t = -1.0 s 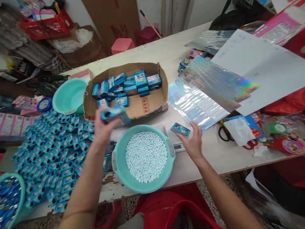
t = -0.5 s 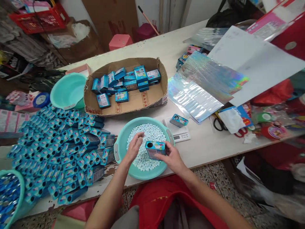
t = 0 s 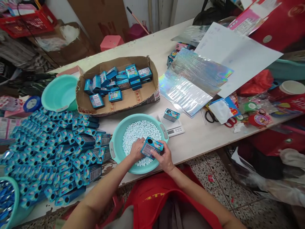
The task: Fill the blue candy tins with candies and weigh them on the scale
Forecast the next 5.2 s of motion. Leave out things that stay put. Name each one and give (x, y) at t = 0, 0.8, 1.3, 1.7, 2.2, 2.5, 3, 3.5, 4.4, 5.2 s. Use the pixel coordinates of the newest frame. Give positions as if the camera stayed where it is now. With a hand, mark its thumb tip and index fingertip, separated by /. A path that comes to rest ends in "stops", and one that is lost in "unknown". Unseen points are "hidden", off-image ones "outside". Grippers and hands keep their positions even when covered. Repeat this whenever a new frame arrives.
blue candy tin: (152, 148) (147, 143) (148, 141) (150, 140) (150, 140) (144, 143) (146, 142) (145, 141) (150, 145) (149, 146)
left hand: (147, 148)/(147, 145) (132, 130)/(133, 132) (135, 129)/(137, 130) (144, 145)/(137, 140) (138, 137)/(136, 138) (129, 131)/(129, 133) (129, 129)/(131, 131) (131, 127)/(132, 130) (144, 132)/(141, 132) (165, 110)/(163, 111)
right hand: (151, 150)/(155, 143) (144, 148)/(143, 141) (144, 145)/(144, 138) (148, 143)/(149, 136) (149, 142)/(149, 136) (144, 147)/(142, 141) (143, 147)/(142, 141) (143, 145)/(142, 138) (149, 149)/(150, 141) (150, 149)/(150, 141)

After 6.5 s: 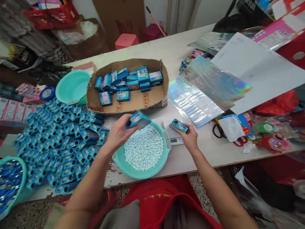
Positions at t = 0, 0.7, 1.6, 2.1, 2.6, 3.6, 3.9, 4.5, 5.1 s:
blue candy tin: (138, 120) (96, 167) stops
blue candy tin: (179, 127) (176, 125) (156, 142) (148, 147) (146, 145) (176, 122) stops
blue candy tin: (123, 95) (123, 95) (123, 95) (123, 95) (123, 95) (127, 94) (151, 135) (157, 153) (149, 151)
left hand: (138, 127)/(136, 119) (97, 172)/(87, 167) (134, 132)/(137, 138) (131, 129)/(134, 137) (127, 127)/(132, 135) (130, 97)/(121, 90) (144, 148)/(149, 126) (153, 144)/(151, 142) (134, 137)/(136, 138)
right hand: (176, 129)/(181, 124) (189, 137)/(192, 135) (153, 146)/(156, 139) (143, 150)/(144, 143) (142, 148)/(143, 141) (175, 124)/(179, 119) (162, 138)/(161, 129) (155, 156)/(160, 149) (147, 151)/(152, 143)

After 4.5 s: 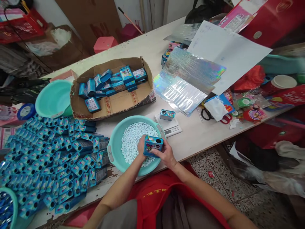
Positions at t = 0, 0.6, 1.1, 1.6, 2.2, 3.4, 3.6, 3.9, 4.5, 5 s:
blue candy tin: (153, 146) (145, 147) (147, 145) (142, 146) (143, 143) (152, 141) (149, 140) (143, 147) (143, 146) (143, 143)
left hand: (150, 140)/(148, 139) (129, 136)/(130, 137) (130, 133)/(131, 133) (130, 131)/(131, 131) (129, 129)/(133, 135) (149, 142)/(148, 140) (141, 141)/(139, 143) (128, 135)/(129, 136) (127, 131)/(126, 133) (128, 130)/(129, 133)
right hand: (152, 149)/(156, 142) (143, 146)/(148, 138) (142, 148)/(147, 135) (138, 148)/(138, 141) (138, 148)/(139, 142) (148, 143)/(153, 137) (146, 143)/(149, 136) (140, 149)/(140, 143) (139, 147)/(139, 141) (139, 145)/(139, 140)

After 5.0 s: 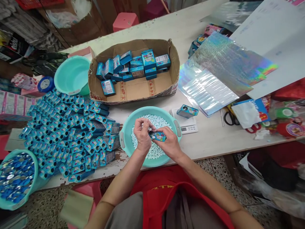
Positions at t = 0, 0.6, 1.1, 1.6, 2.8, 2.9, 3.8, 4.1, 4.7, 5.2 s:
blue candy tin: (187, 111) (187, 111) (191, 111) (118, 162) (116, 156) stops
blue candy tin: (158, 136) (168, 139) (199, 147) (188, 116) (186, 114) (186, 114) (160, 133) (159, 133) (135, 118) (116, 117)
left hand: (148, 120)/(148, 123) (153, 130)/(153, 127) (189, 113)/(193, 108) (120, 162)/(116, 159) (157, 141)/(158, 140) (157, 144)/(158, 144) (147, 117)/(147, 117) (146, 116)/(146, 116) (135, 122)/(130, 113) (113, 112)/(108, 108)
right hand: (154, 137)/(155, 132) (164, 143)/(167, 135) (197, 149)/(202, 142) (185, 116)/(191, 111) (208, 128)/(209, 127) (198, 123)/(202, 119) (160, 138)/(161, 130) (159, 137)/(161, 130) (159, 129)/(163, 115) (163, 124)/(164, 118)

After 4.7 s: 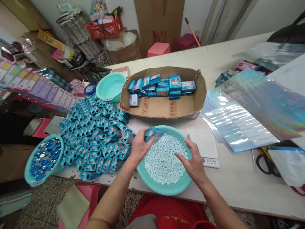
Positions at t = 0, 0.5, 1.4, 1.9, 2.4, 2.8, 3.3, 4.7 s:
blue candy tin: (153, 134) (135, 126) stops
blue candy tin: (175, 82) (175, 82) (177, 124) (185, 166) (185, 158) (172, 161) (175, 160) (178, 162)
left hand: (154, 137)/(151, 128) (135, 122)/(131, 118) (177, 135)/(181, 118) (178, 144)/(176, 138) (169, 154)/(166, 155) (162, 141)/(161, 141) (164, 136)/(164, 143) (160, 139)/(161, 142)
right hand: (177, 152)/(184, 139) (180, 147)/(182, 141) (189, 144)/(197, 132) (183, 167)/(190, 159) (182, 159)/(188, 154) (167, 162)/(171, 156) (169, 162)/(171, 155) (177, 165)/(181, 157)

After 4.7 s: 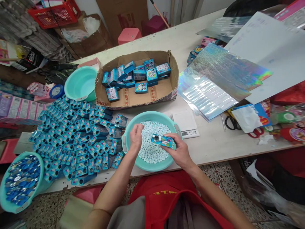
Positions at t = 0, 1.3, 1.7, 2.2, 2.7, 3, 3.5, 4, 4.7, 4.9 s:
blue candy tin: (163, 141) (157, 139) (159, 140) (161, 137) (163, 138) (162, 136) (190, 118) (189, 115) stops
blue candy tin: (141, 87) (141, 87) (141, 87) (141, 87) (141, 87) (141, 87) (141, 87) (140, 81) (172, 138) (170, 136)
left hand: (143, 125)/(145, 128) (145, 123)/(144, 125) (146, 121)/(147, 123) (149, 119)/(150, 124) (154, 119)/(153, 123) (145, 116)/(147, 119) (143, 90)/(139, 86) (143, 81)/(139, 80) (166, 134)/(164, 131) (160, 143)/(159, 143)
right hand: (162, 143)/(164, 136) (155, 142)/(157, 136) (156, 142)/(158, 136) (157, 141)/(160, 134) (160, 139)/(161, 133) (161, 140)/(164, 132) (189, 120)/(193, 114) (199, 117)/(209, 107) (168, 141)/(174, 134) (168, 139)/(173, 133)

